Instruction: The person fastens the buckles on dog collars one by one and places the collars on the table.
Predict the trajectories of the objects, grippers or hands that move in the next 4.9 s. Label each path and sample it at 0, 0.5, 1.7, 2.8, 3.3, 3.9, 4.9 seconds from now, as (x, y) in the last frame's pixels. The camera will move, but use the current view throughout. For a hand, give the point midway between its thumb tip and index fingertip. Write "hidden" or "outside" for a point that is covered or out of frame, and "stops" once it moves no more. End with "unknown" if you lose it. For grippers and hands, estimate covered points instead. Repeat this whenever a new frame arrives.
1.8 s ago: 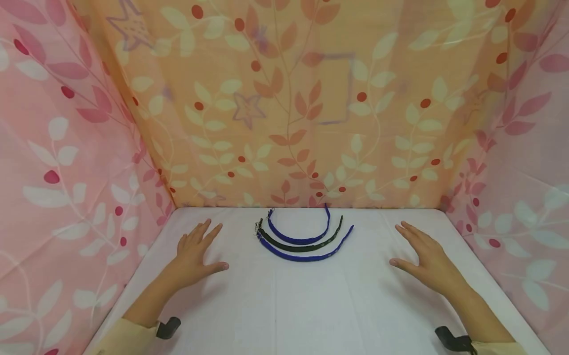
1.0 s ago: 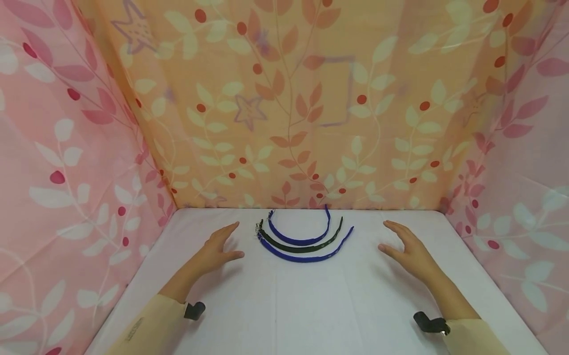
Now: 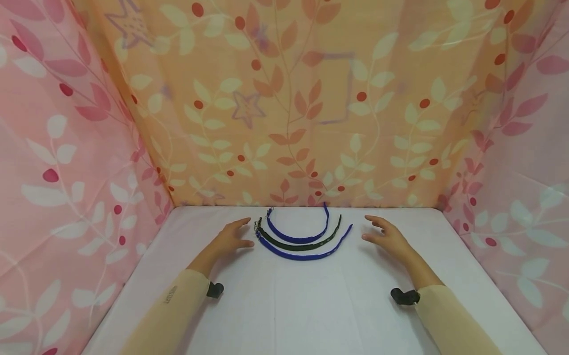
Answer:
blue dog collar with metal buckle: (302, 257) (302, 257) (303, 269) (302, 268) (303, 269) (311, 271) (324, 300)
left hand: (250, 231) (255, 233) (248, 240) (235, 244) (236, 238) (262, 246) (289, 262)
right hand: (364, 227) (357, 228) (355, 241) (368, 245) (371, 234) (364, 234) (340, 254)

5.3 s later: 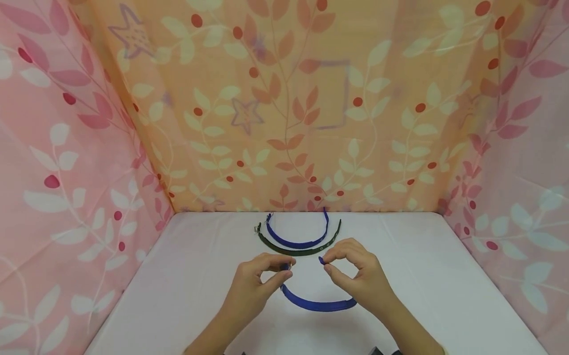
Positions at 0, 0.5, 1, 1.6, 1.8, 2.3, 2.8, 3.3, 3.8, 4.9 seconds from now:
blue dog collar with metal buckle: (318, 307) (314, 306) (312, 310) (308, 296) (308, 285) (302, 289) (303, 297) (307, 293) (305, 298) (300, 302)
left hand: (292, 269) (303, 277) (303, 281) (302, 284) (301, 285) (289, 271) (297, 277) (295, 274) (287, 265) (296, 272)
right hand: (324, 268) (310, 283) (306, 285) (303, 286) (303, 287) (316, 281) (309, 283) (313, 275) (318, 275) (306, 280)

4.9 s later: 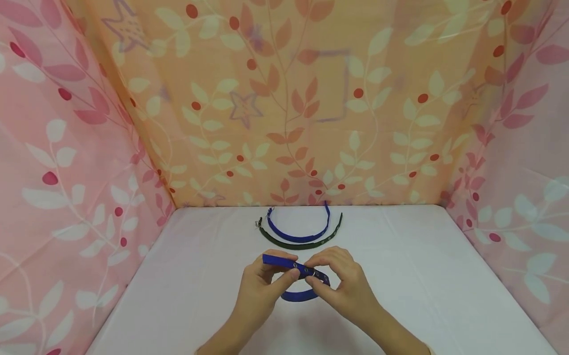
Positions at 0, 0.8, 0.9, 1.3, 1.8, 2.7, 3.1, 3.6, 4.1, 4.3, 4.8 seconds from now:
blue dog collar with metal buckle: (300, 297) (305, 307) (303, 304) (299, 312) (295, 316) (293, 319) (292, 313) (295, 302) (299, 302) (301, 297) (302, 296)
left hand: (297, 267) (309, 278) (307, 276) (305, 273) (303, 269) (301, 269) (301, 271) (303, 274) (301, 274) (303, 275) (298, 275)
right hand: (306, 275) (311, 270) (314, 266) (319, 256) (324, 252) (323, 268) (315, 268) (309, 274) (310, 272) (306, 279) (306, 275)

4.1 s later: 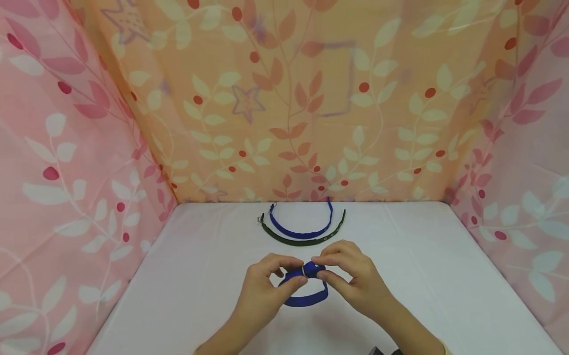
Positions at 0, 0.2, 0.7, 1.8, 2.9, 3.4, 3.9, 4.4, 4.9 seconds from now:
blue dog collar with metal buckle: (303, 301) (305, 295) (306, 295) (308, 292) (311, 304) (312, 305) (313, 304) (315, 310) (311, 299)

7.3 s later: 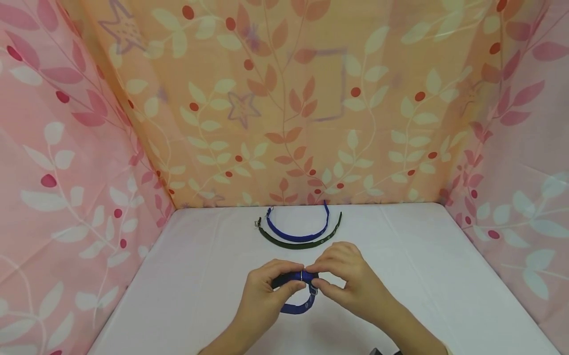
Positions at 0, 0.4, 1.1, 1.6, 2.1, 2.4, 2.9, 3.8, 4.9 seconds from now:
blue dog collar with metal buckle: (294, 309) (298, 300) (296, 291) (299, 298) (303, 261) (303, 260) (310, 253) (276, 237) (228, 244)
left hand: (305, 277) (306, 279) (286, 266) (279, 264) (283, 253) (284, 257) (289, 265) (257, 257) (212, 263)
right hand: (309, 280) (307, 280) (318, 283) (323, 275) (327, 266) (327, 270) (324, 265) (290, 254) (241, 260)

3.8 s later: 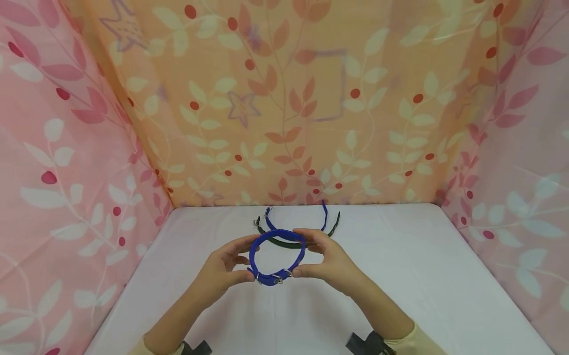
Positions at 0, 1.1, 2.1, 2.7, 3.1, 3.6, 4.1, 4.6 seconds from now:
blue dog collar with metal buckle: (278, 235) (228, 242) (230, 247) stops
left hand: (257, 255) (211, 262) (214, 267) (213, 269) (214, 262) (238, 246) (252, 234) (253, 224)
right hand: (290, 252) (240, 259) (243, 266) (250, 264) (277, 258) (318, 241) (339, 234) (342, 220)

